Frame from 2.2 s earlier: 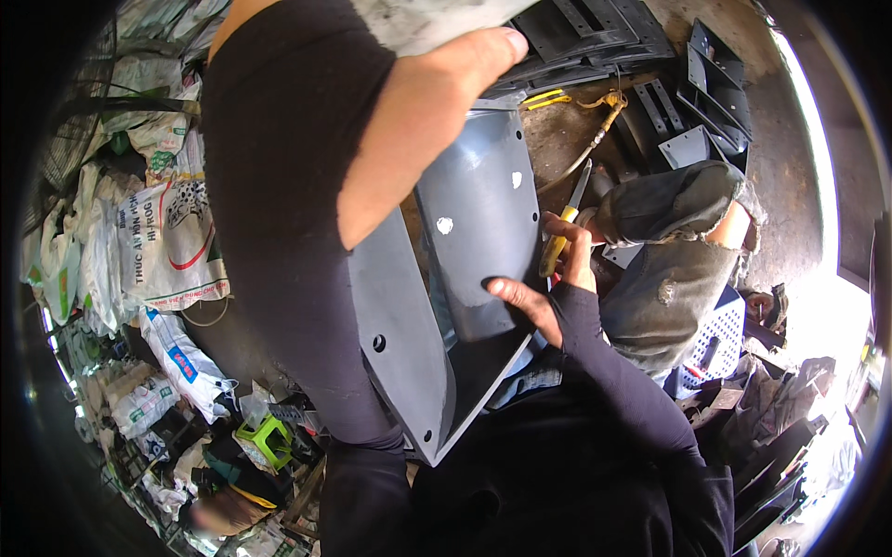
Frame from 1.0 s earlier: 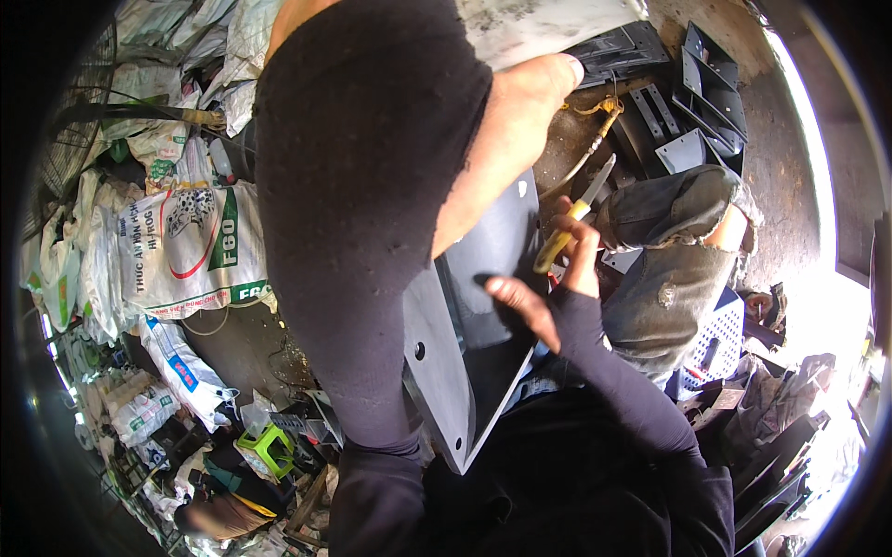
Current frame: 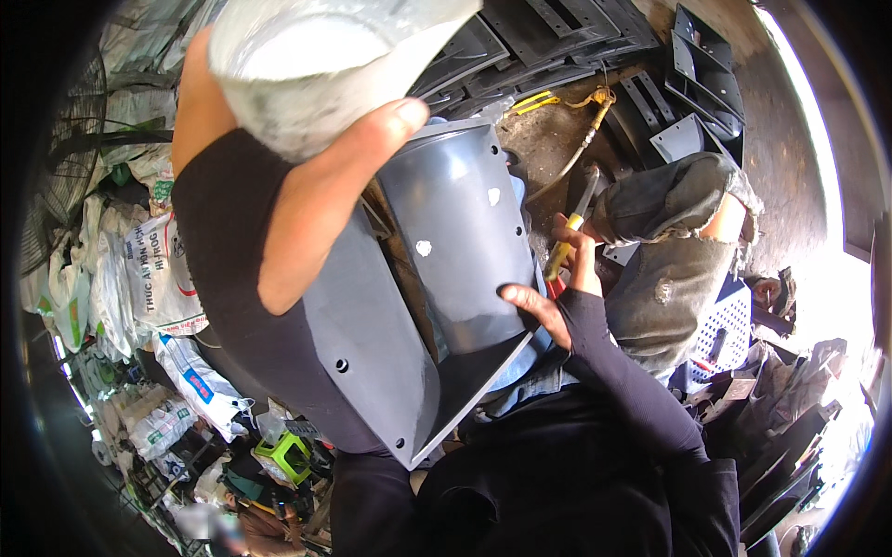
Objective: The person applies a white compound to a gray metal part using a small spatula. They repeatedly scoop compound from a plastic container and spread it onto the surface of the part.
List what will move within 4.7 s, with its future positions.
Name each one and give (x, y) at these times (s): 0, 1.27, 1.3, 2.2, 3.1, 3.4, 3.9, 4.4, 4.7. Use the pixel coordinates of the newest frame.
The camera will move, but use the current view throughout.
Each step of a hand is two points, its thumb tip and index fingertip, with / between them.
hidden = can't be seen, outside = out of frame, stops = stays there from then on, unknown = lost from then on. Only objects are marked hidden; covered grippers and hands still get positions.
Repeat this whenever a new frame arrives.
white plastic container: (332, 63) (143, 310) (140, 303) (344, 21) (512, 143) (523, 157) (442, 167) (456, 104) outside
yellow-handled spatula knife: (574, 224) (515, 56) (476, 22) (604, 166) (776, 331) (745, 407) (695, 465) (690, 355) (587, 259)
gray metal part: (425, 285) (448, 284) (441, 265) (467, 290) stops
left hand: (383, 114)/(362, 40) (156, 311)/(128, 279) (150, 313)/(123, 279) (464, 117)/(444, 45) (507, 199)/outside (494, 182)/outside (404, 133)/(176, 103) (460, 145)/outside (416, 43)/outside
right hand: (503, 294)/(560, 229) (432, 109)/(485, 99) (393, 90)/(448, 80) (534, 211)/(574, 196) (834, 415)/(820, 326) (806, 490)/(802, 385) (759, 535)/(762, 434) (818, 350)/(753, 303) (670, 265)/(622, 246)

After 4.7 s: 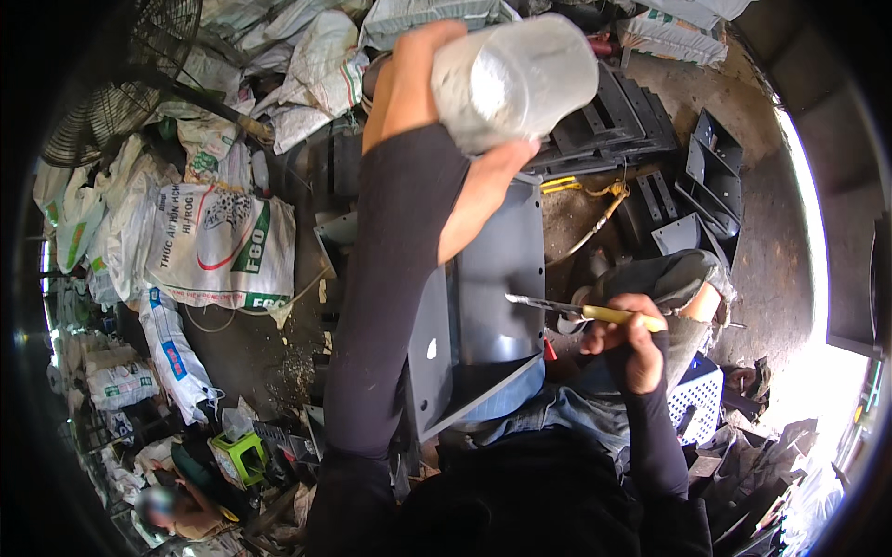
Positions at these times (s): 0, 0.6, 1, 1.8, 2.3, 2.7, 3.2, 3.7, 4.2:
yellow-handled spatula knife: (585, 312) (550, 310) stops
left hand: (517, 138)/(465, 36) (549, 122)/(503, 22) (557, 126)/(507, 24) unknown
right hand: (646, 321)/(613, 306) (576, 323)/(567, 314) (575, 326)/(567, 313) (577, 330)/(570, 318) (576, 327)/(568, 315) (572, 328)/(565, 315) (572, 326)/(562, 314) (577, 323)/(567, 313) (570, 327)/(564, 315)

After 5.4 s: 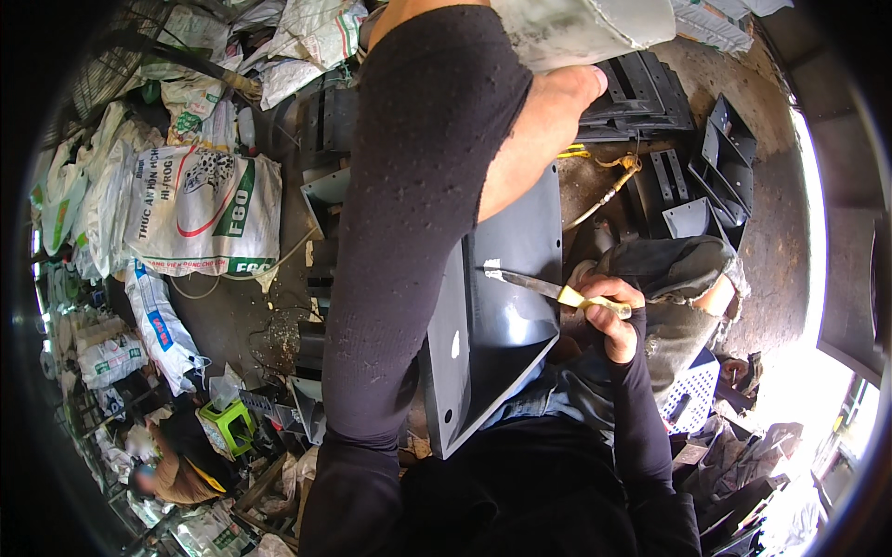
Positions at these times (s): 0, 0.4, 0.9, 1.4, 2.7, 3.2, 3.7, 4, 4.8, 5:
yellow-handled spatula knife: (562, 294) (563, 295) (560, 289) (562, 289) (560, 261) (555, 264) (558, 271) stops
right hand: (591, 312)/(580, 298) (593, 312)/(583, 298) (588, 307)/(579, 293) (592, 303)/(580, 290) (587, 282)/(576, 271) (583, 283)/(573, 270) (587, 285)/(576, 272) (591, 282)/(579, 271) (582, 289)/(572, 274) (584, 290)/(573, 275)

